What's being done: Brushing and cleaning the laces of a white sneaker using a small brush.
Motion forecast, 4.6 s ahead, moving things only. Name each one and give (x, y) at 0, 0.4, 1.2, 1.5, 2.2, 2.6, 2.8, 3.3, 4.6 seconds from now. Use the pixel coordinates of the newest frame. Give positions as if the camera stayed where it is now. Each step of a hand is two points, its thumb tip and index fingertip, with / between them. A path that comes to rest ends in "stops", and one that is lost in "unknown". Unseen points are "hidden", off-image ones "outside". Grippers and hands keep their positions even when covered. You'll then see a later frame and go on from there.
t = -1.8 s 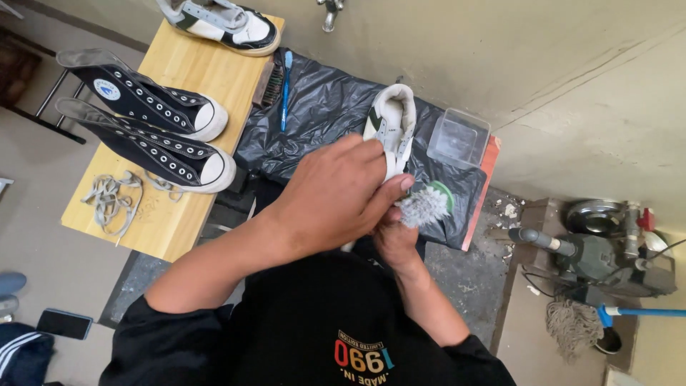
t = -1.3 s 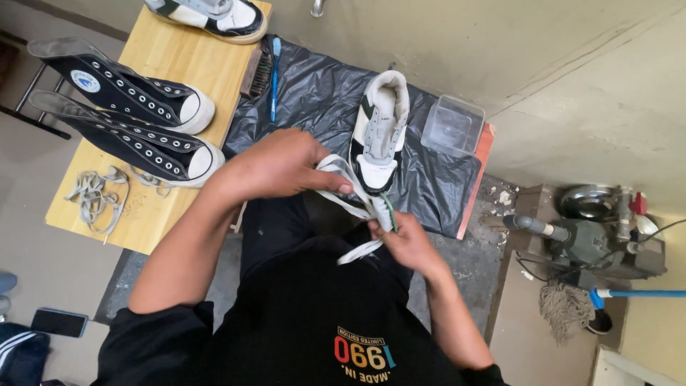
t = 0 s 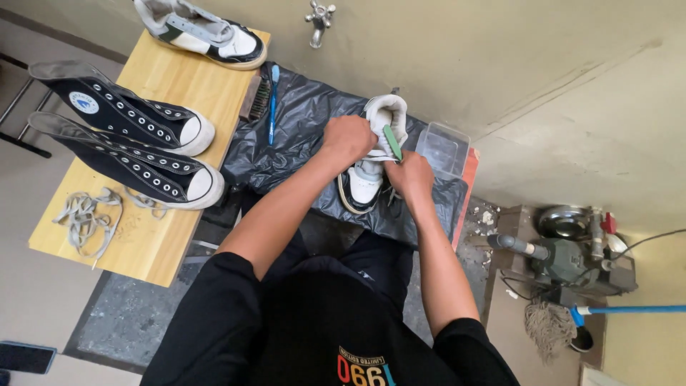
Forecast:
white shoelace: (379, 157) (359, 136) (355, 157) (358, 162) (354, 173) (356, 174) stops
small green scrub brush: (392, 144) (371, 123) (393, 131) (385, 159) (368, 167) (366, 168) (416, 151) (354, 180) (406, 152)
left hand: (370, 132)/(359, 139) (346, 113)/(333, 122) (321, 184)/(328, 165) (336, 196)/(331, 180) (326, 198)/(328, 201) (326, 194)/(327, 205) (321, 197)/(324, 203) (329, 195)/(330, 197) (339, 190)/(331, 202)
right hand: (387, 161)/(393, 165) (370, 142)/(379, 139) (399, 147)/(403, 129) (391, 182)/(393, 155) (382, 187)/(371, 170) (377, 190)/(373, 171) (421, 173)/(421, 154) (367, 199)/(355, 185) (407, 174)/(412, 154)

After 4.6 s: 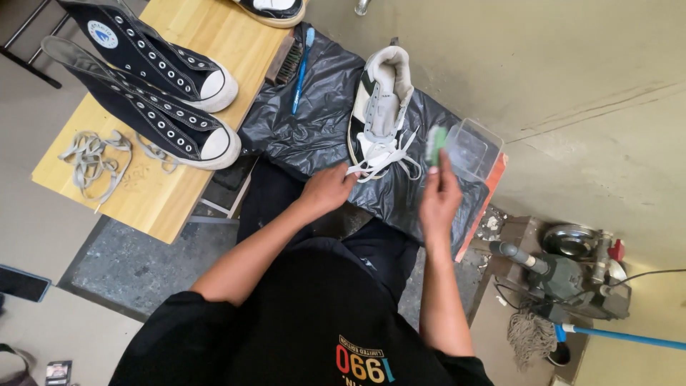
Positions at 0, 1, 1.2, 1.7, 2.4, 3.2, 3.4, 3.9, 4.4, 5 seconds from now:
white shoelace: (384, 161) (476, 120) (418, 150) (372, 161) (258, 159) (384, 173) (388, 164) (389, 152) (365, 159) (368, 154)
small green scrub brush: (436, 146) (558, 147) (445, 156) (385, 161) (439, 179) (431, 141) (428, 143) (366, 166) (402, 149) (393, 150)
left hand: (359, 173)/(347, 184) (473, 126)/(466, 133) (407, 153)/(406, 156) (339, 174)/(334, 184) (347, 175)/(327, 191) (379, 189)/(381, 187) (378, 173)/(370, 181) (358, 171)/(350, 179) (343, 171)/(337, 183) (346, 166)/(340, 177)
right hand: (433, 169)/(442, 149) (543, 171)/(563, 158) (444, 180)/(451, 158) (391, 186)/(382, 167) (409, 193)/(444, 178) (409, 152)/(399, 151) (409, 152)/(403, 147) (374, 184)/(372, 163) (406, 170)/(411, 147) (401, 175)/(392, 155)

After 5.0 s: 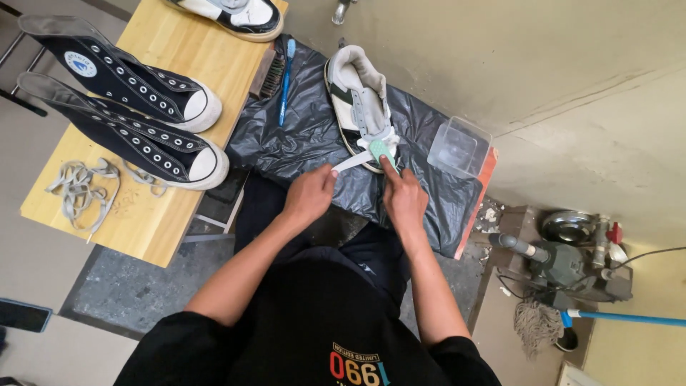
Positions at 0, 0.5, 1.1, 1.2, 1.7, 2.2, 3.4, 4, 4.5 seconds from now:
white shoelace: (356, 160) (405, 140) (391, 136) (390, 140) (374, 156) (378, 147) (333, 158) (425, 138) (358, 157)
small green scrub brush: (381, 153) (444, 140) (393, 158) (386, 162) (363, 164) (413, 148) (369, 156) (443, 159) (370, 156)
left hand: (335, 174)/(330, 184) (380, 156)/(382, 157) (372, 145)/(374, 146) (367, 155)/(367, 156) (338, 173)/(334, 180) (345, 162)/(345, 161) (301, 168)/(305, 162) (382, 147)/(374, 149) (325, 169)/(324, 171)
right hand: (390, 177)/(380, 159) (446, 158)/(453, 137) (381, 179)/(412, 155) (375, 183)/(404, 159) (370, 187)/(360, 170) (416, 168)/(419, 148) (375, 180)/(369, 162) (437, 185)/(448, 162) (375, 181)/(367, 163)

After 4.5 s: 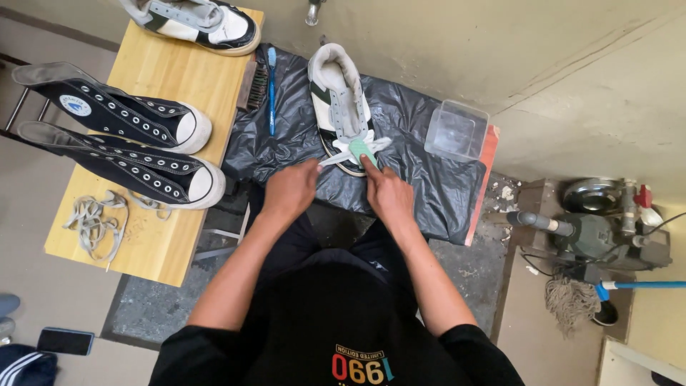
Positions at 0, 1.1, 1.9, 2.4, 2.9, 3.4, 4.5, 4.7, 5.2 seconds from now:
white shoelace: (348, 154) (383, 144) (335, 143) (398, 125) (376, 154) (340, 155) (384, 145) (335, 161) (360, 157)
small green scrub brush: (361, 152) (358, 154) (377, 146) (451, 150) (357, 151) (361, 151) (361, 151) (363, 151) (377, 151)
left hand: (316, 172)/(316, 174) (346, 164)/(341, 152) (317, 142)/(315, 139) (358, 126)/(363, 141) (334, 154)/(339, 160) (314, 150)/(320, 158) (340, 170)/(337, 171) (305, 174)/(306, 175) (344, 160)/(338, 163)
right hand: (370, 176)/(360, 159) (364, 177)/(360, 160) (389, 162)/(386, 148) (450, 172)/(458, 155) (364, 175)/(359, 157) (367, 174)/(362, 156) (367, 174)/(364, 159) (369, 175)/(365, 159) (387, 167)/(383, 151)

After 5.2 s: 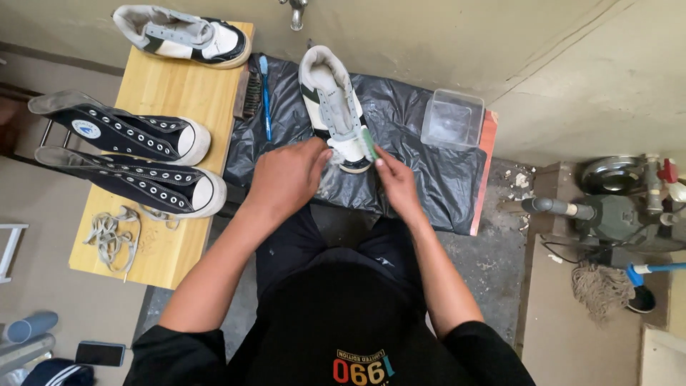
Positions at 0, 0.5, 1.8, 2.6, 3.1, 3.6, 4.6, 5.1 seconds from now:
white shoelace: (343, 150) (361, 135) (369, 114) (385, 149) (314, 158) (400, 105) (348, 155) (334, 134)
small green scrub brush: (368, 145) (389, 151) (380, 146) (352, 151) (353, 149) (421, 153) (358, 150) (375, 143)
left hand: (327, 155)/(322, 159) (340, 147)/(348, 155) (360, 101)/(354, 116) (339, 162)/(333, 161) (277, 164)/(275, 173) (395, 100)/(390, 109) (319, 178)/(324, 185) (313, 139)/(317, 145)
right hand: (379, 161)/(374, 145) (390, 176)/(393, 152) (389, 169)/(386, 150) (362, 177)/(351, 160) (365, 179)/(354, 159) (423, 170)/(426, 156) (369, 175)/(359, 159) (387, 163)/(382, 147)

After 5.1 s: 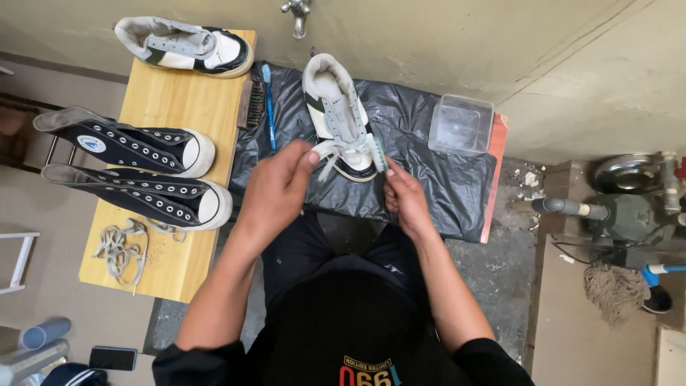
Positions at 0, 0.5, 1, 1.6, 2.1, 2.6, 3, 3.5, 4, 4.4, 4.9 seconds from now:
white shoelace: (334, 150) (405, 120) (388, 142) (328, 186) (317, 184) (403, 134) (391, 142) (342, 173) (308, 192) (303, 187) (405, 141)
small green scrub brush: (377, 152) (447, 167) (361, 160) (360, 158) (396, 154) (432, 180) (353, 162) (358, 158) (355, 158) (403, 159) (426, 174)
left hand: (313, 157)/(318, 161) (378, 142)/(371, 143) (343, 180)/(342, 179) (297, 213)/(301, 213) (315, 184)/(315, 180) (358, 158)/(363, 146) (348, 177)/(340, 168) (303, 200)/(303, 201) (263, 217)/(267, 215) (313, 161)/(304, 160) (358, 164)/(359, 158)
right hand: (390, 173)/(385, 156) (450, 188)/(453, 170) (371, 184)/(359, 168) (372, 183)/(361, 166) (402, 176)/(401, 157) (435, 206)/(446, 185) (363, 186)/(358, 174) (369, 184)/(359, 168) (369, 184)/(360, 167) (410, 183)/(411, 162) (426, 199)/(438, 174)

